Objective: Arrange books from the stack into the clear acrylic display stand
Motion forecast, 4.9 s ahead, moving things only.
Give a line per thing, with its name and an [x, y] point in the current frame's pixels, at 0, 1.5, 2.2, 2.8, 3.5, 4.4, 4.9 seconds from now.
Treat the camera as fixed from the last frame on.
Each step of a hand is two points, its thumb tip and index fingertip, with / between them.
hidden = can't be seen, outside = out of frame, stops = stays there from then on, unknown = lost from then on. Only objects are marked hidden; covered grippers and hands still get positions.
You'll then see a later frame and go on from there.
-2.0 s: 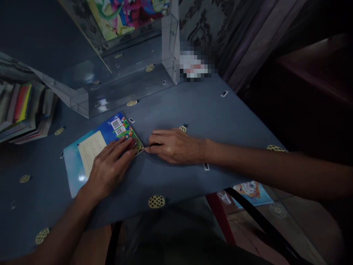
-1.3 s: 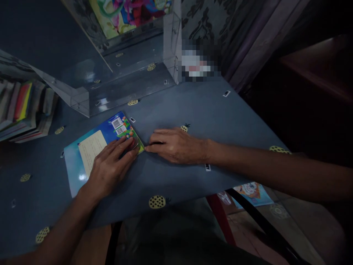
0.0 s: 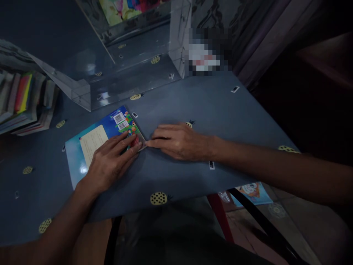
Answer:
blue children's book with a carp cover: [103, 146] [98, 160] [98, 163] [97, 163] [103, 157] [110, 171] [115, 195]
left hand: [135, 154]/[142, 145] [71, 180]/[74, 171] [116, 198]/[117, 184] [115, 198]/[119, 185] [84, 157]/[83, 144] [89, 181]/[90, 166] [100, 209]/[100, 195]
right hand: [156, 143]/[146, 144] [136, 137]/[134, 130] [125, 123]/[125, 117] [127, 124]/[124, 117] [122, 123]/[124, 121] [126, 154]/[114, 134] [164, 215]/[133, 164]

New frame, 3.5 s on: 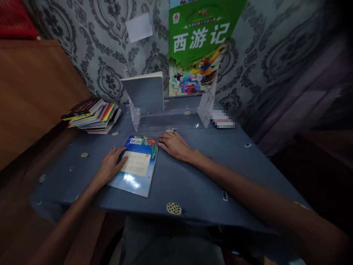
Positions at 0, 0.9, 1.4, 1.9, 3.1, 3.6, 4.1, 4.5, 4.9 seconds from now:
blue children's book with a carp cover: [136, 162] [140, 173] [139, 193] [130, 181] [151, 138] [149, 141] [156, 135] [165, 130] [189, 125]
left hand: [126, 156]/[127, 148] [125, 174]/[126, 165] [115, 207]/[123, 192] [115, 176]/[124, 171] [135, 143]/[137, 145] [136, 144]/[137, 147] [145, 141]/[138, 153] [154, 135]/[148, 141] [173, 128]/[169, 127]
right hand: [158, 143]/[159, 143] [156, 164]/[151, 148] [176, 225]/[162, 172] [168, 177]/[161, 168] [174, 156]/[172, 158] [174, 159]/[173, 160] [182, 149]/[179, 150] [191, 146]/[186, 147] [204, 141]/[197, 139]

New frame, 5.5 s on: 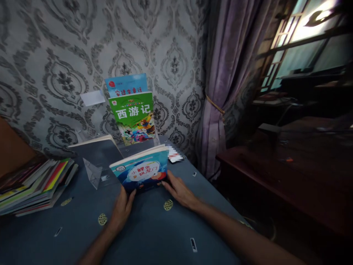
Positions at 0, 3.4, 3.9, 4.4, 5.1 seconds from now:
blue children's book with a carp cover: [143, 172] [130, 100] [133, 102] [132, 102] [135, 107]
left hand: [134, 189]/[131, 180] [122, 119]/[122, 113] [123, 121]/[123, 118] [123, 121]/[123, 117] [126, 124]/[123, 123]

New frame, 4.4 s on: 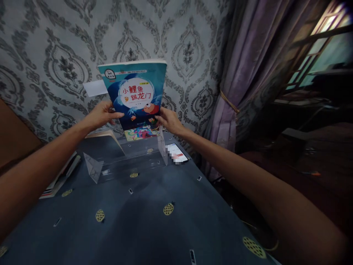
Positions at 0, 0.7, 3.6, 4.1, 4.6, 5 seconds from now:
blue children's book with a carp cover: [136, 94] [139, 100] [139, 116] stops
right hand: [155, 117]/[154, 115] [157, 121]/[158, 120] [156, 109]/[153, 103] [157, 109]/[153, 104] [156, 109]/[153, 102] [156, 108]/[153, 101]

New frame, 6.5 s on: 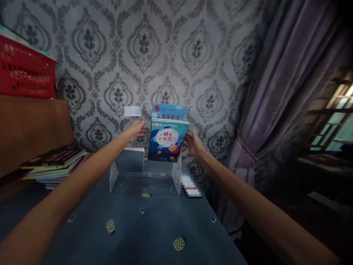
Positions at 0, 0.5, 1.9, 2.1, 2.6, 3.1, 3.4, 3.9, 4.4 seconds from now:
left hand: [146, 121]/[147, 124] [142, 115]/[150, 123] [148, 116]/[157, 126] [148, 115]/[157, 126] [148, 115]/[157, 126] [148, 116]/[158, 125] [147, 117]/[158, 124] [144, 117]/[152, 124] [139, 170]/[147, 169]
right hand: [192, 128]/[182, 132] [192, 125]/[180, 132] [188, 126]/[177, 134] [187, 126]/[177, 133] [186, 126]/[177, 133] [186, 127]/[177, 132] [186, 126]/[177, 132] [191, 130]/[179, 134] [161, 182]/[168, 197]

